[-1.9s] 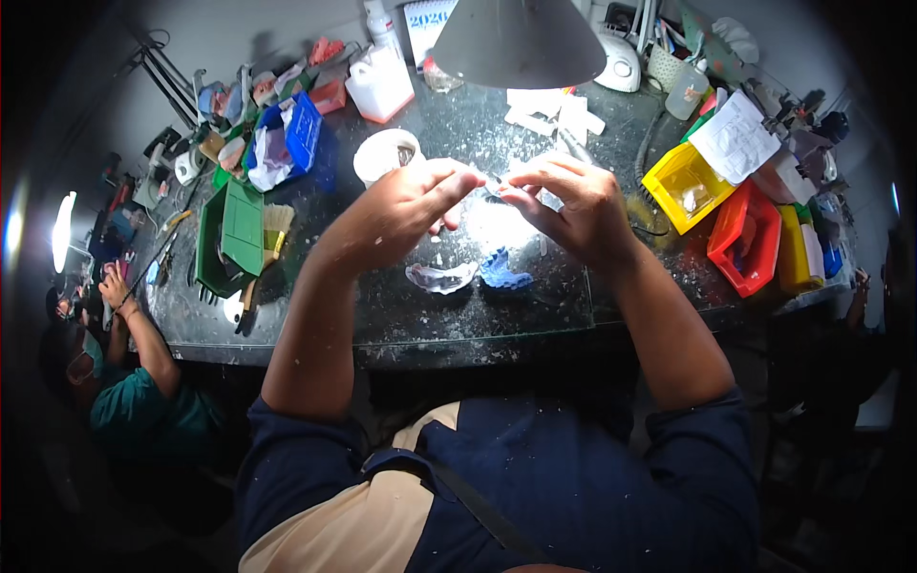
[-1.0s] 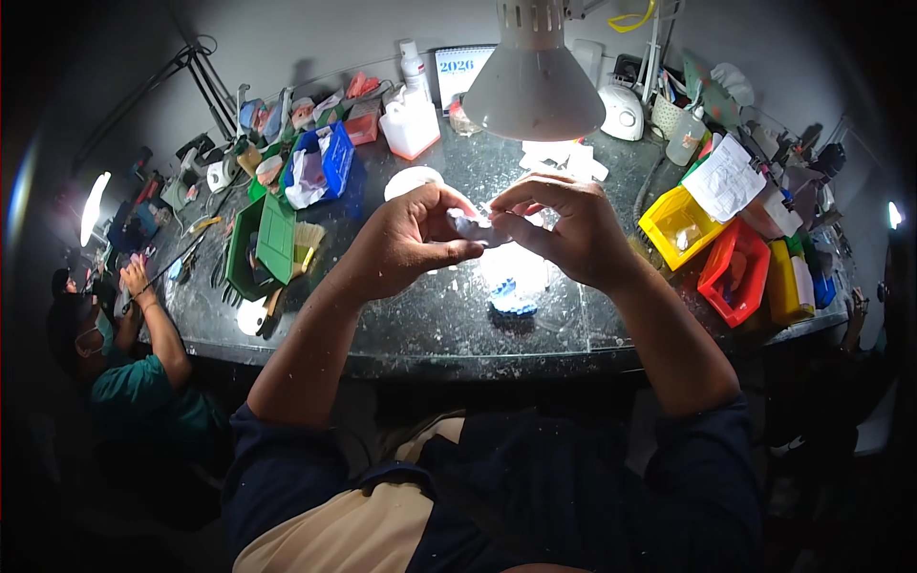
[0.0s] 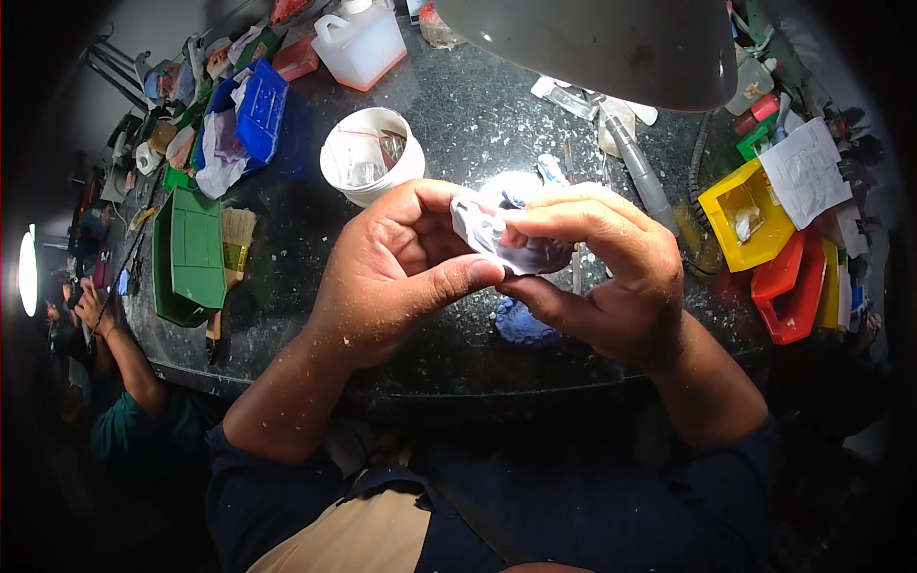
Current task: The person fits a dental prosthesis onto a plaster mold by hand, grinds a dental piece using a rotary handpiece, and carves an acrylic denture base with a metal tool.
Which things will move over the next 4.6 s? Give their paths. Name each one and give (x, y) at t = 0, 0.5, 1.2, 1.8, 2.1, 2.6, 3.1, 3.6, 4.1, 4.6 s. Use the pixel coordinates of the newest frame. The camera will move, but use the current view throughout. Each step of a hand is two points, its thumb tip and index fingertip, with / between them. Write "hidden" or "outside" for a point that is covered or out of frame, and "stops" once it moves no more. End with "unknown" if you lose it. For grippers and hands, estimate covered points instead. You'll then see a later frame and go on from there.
large grey plaster dental mold: (504, 241) (504, 249) (501, 251) (508, 259) (503, 264) (501, 273) (495, 284) (492, 263) (492, 258) (494, 248)
small partial denture: (509, 236) (485, 258) (480, 257) (489, 269) (483, 275) hidden hidden hidden (485, 265) (495, 254)
left hand: (487, 268)/(481, 205) (460, 290)/(460, 206) (475, 296)/(462, 216) (465, 293)/(486, 247) (461, 302)/(484, 248) (473, 311)/(510, 246) (473, 319)/(509, 258) (465, 291)/(513, 233) (461, 290)/(487, 234) (479, 285)/(466, 239)
right hand: (510, 288)/(513, 219) (521, 277)/(540, 210) (523, 292)/(541, 215) (524, 303)/(551, 204) (526, 316)/(545, 211) (528, 322)/(552, 217) (521, 324)/(545, 226) (519, 300)/(531, 189) (525, 289)/(535, 187) (524, 274)/(530, 198)

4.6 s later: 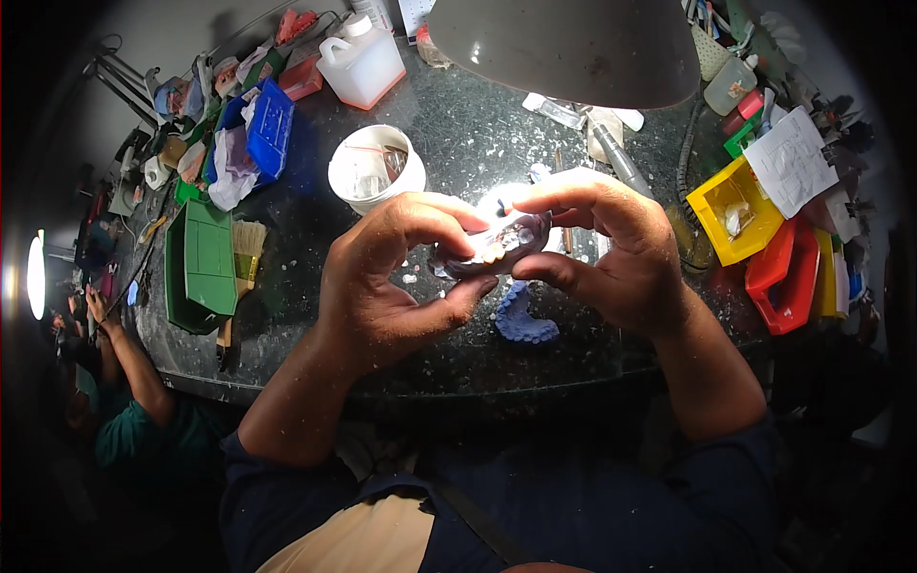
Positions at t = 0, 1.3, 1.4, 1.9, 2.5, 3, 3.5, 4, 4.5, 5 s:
large grey plaster dental mold: (491, 248) (492, 246) (492, 250) (503, 253) (498, 258) (485, 279) (471, 298) stops
small grey plaster dental mold: (453, 209) (453, 209) (453, 209) (453, 209) (453, 209) (453, 209) (453, 209) (479, 236) (498, 241) (503, 251)
small partial denture: (493, 254) (486, 237) hidden hidden hidden (550, 181) (542, 183) (528, 205) (512, 229) (495, 255)
left hand: (479, 284)/(465, 240) (479, 276)/(468, 211) (486, 274)/(467, 215) (486, 280)/(464, 225) (482, 281)/(476, 221) (456, 297)/(467, 263) (441, 281)/(431, 238) (465, 254)/(463, 228) (475, 256)/(466, 216) (471, 275)/(474, 239)
right hand: (520, 271)/(522, 201) (521, 265)/(515, 226) (518, 265)/(510, 233) (521, 263)/(518, 243) (521, 269)/(512, 248) (560, 199)/(565, 173) (548, 193)/(553, 175) (516, 242)/(518, 224) (508, 253)/(508, 232) (511, 267)/(516, 228)

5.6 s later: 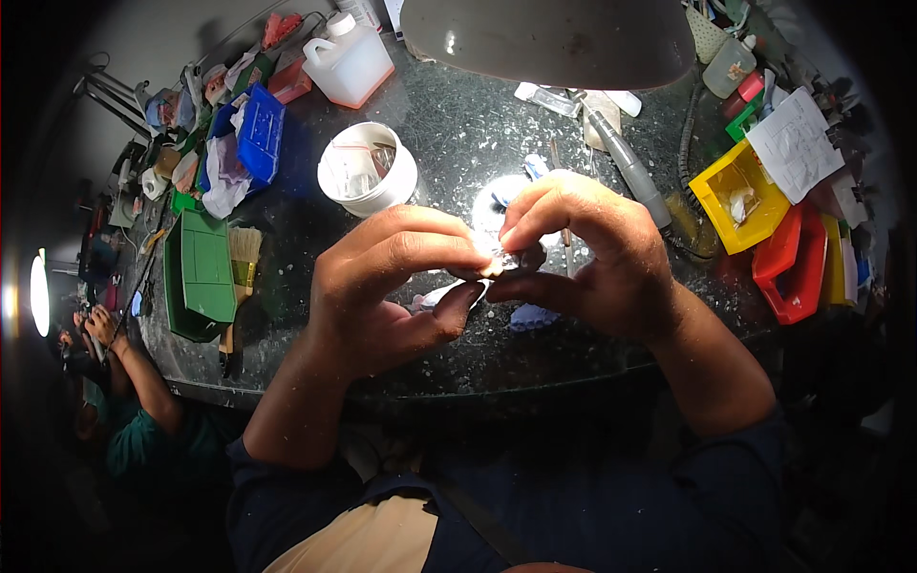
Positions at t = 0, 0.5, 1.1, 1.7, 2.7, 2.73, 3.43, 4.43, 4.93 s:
large grey plaster dental mold: (434, 298) (434, 298) (434, 298) (434, 298) (434, 298) (434, 298) (456, 311) (468, 304) (616, 403)
small grey plaster dental mold: (502, 262) (491, 264) (488, 274) (499, 261) (464, 242) (461, 242) hidden hidden hidden
small partial denture: (490, 268) (484, 277) (483, 278) (492, 258) hidden hidden (331, 301) (338, 312) hidden
left hand: (465, 275)/(477, 248) (459, 285)/(484, 240) (445, 301)/(481, 254) (472, 291)/(464, 250) (459, 244)/(459, 210) (458, 242)/(458, 208) (338, 310)/(325, 286) (347, 318)/(334, 296) (568, 353)/(574, 290)
right hand: (501, 287)/(517, 241) (505, 300)/(521, 214) (500, 310)/(515, 248) (516, 308)/(529, 228) (494, 247)/(488, 223) (493, 242)/(488, 220) (459, 293)/(459, 273) (467, 305)/(461, 273) (607, 426)/(621, 370)

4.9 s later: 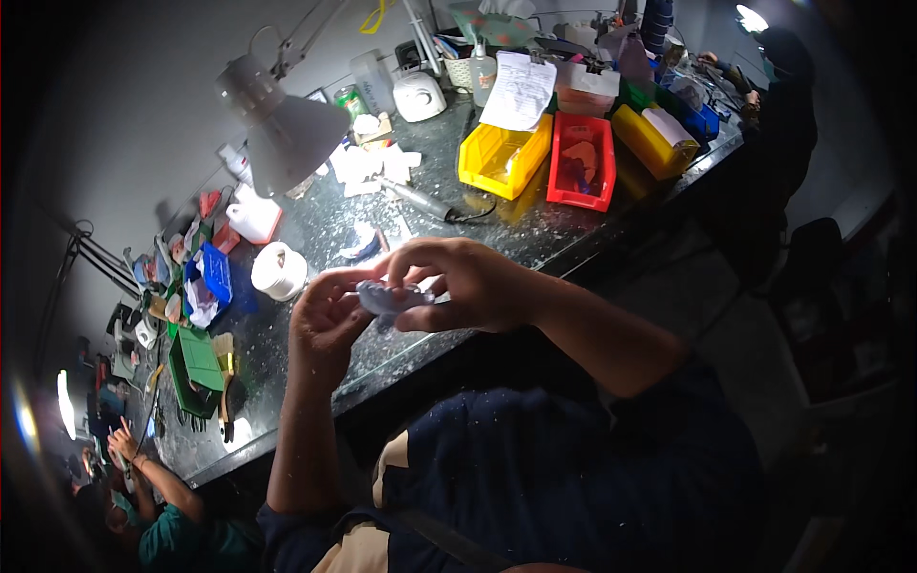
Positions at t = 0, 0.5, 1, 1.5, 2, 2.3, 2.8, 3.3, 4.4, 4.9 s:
large grey plaster dental mold: (390, 301) (589, 120) hidden hidden hidden hidden hidden hidden hidden hidden
red plastic bin: (582, 162) (582, 162) (582, 162) (589, 163) (603, 163) (604, 155) (127, 434) hidden hidden hidden
left hand: (372, 298)/(366, 269) (533, 190)/(524, 178) (568, 192)/(544, 184) (582, 182)/(558, 184) (578, 180)/(559, 177) (556, 183)/(537, 152) (112, 450)/(112, 462) unknown
right hand: (408, 325)/(403, 292) (581, 134)/(588, 119) (575, 156)/(578, 141) (593, 128)/(602, 116) (655, 147)/(646, 154) (586, 178)/(605, 129) (635, 128)/(630, 145) (650, 107)/(633, 127) unknown

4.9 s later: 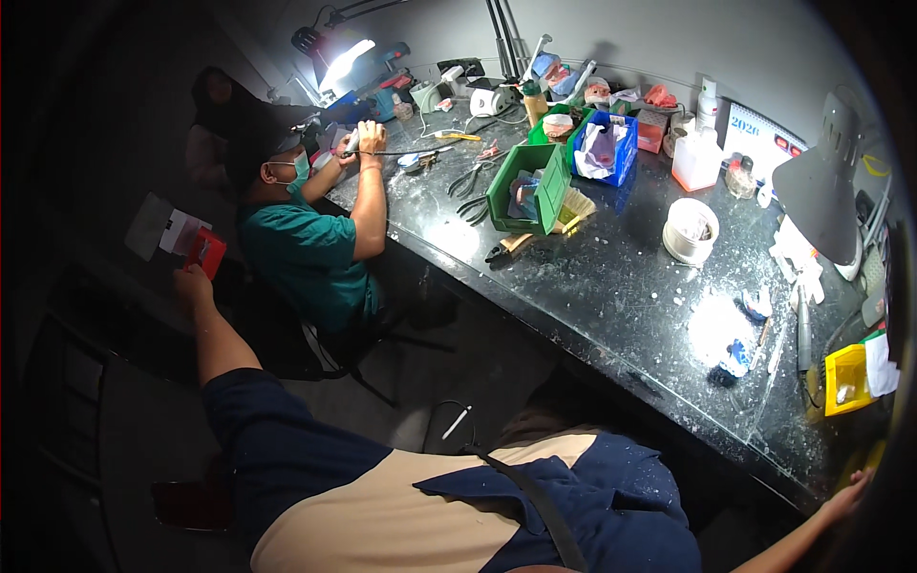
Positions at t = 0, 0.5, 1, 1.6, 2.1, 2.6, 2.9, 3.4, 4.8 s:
red plastic bin: (203, 254) (210, 253) (206, 251) (214, 259) (212, 256) (207, 252) (217, 243) (184, 242) hidden
left hand: (191, 260)/(185, 269) (194, 258)/(187, 266) (191, 259)/(185, 264) (195, 264)/(189, 270) (193, 264)/(187, 270) (191, 259)/(186, 264) (199, 250)/(193, 254) (172, 237)/(171, 250) (753, 323)/(760, 321)

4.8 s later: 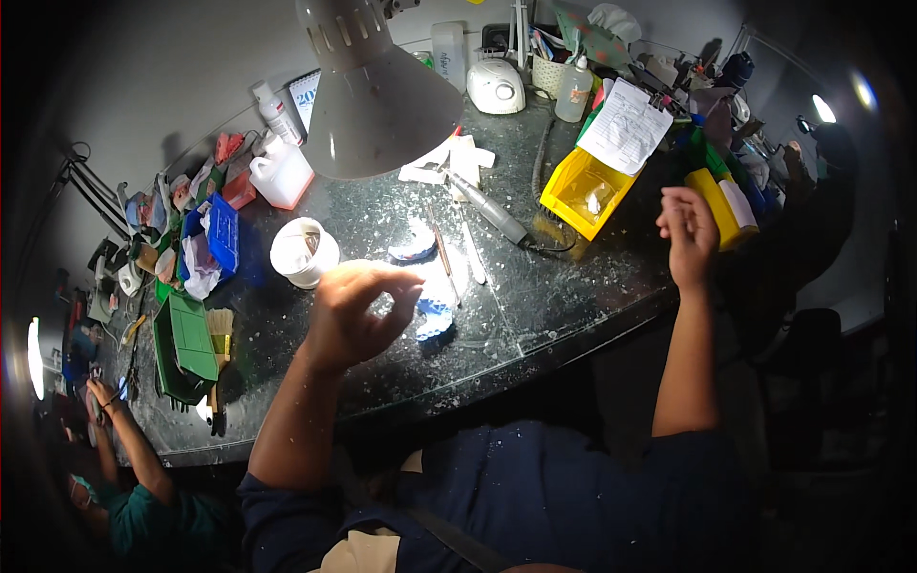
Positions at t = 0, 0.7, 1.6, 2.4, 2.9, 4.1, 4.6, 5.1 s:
yellow bin with clipped paper: (587, 192) (618, 207) (648, 221) stops
blue dental arch cast: (434, 318) (434, 318) (434, 318) (434, 318) (434, 318) (434, 318) (402, 286) (347, 238)
pale blue-white plaster dental mold: hidden hidden hidden (669, 209) (409, 241) (447, 189) (437, 261) (415, 286)
left hand: (411, 281)/(412, 275) (421, 291)/(421, 285) (396, 264)/(395, 257) (394, 246)/(389, 239) (403, 248)/(393, 223) (410, 296)/(399, 260) (407, 314)/(398, 261) (330, 213)/(359, 228)
right hand: (666, 200)/(663, 193) (641, 226)/(646, 218) (662, 213)/(666, 216) (679, 228)/(687, 221) (436, 251)/(426, 221) (465, 200)/(474, 184) (449, 258)/(454, 237) (431, 260)/(437, 226)

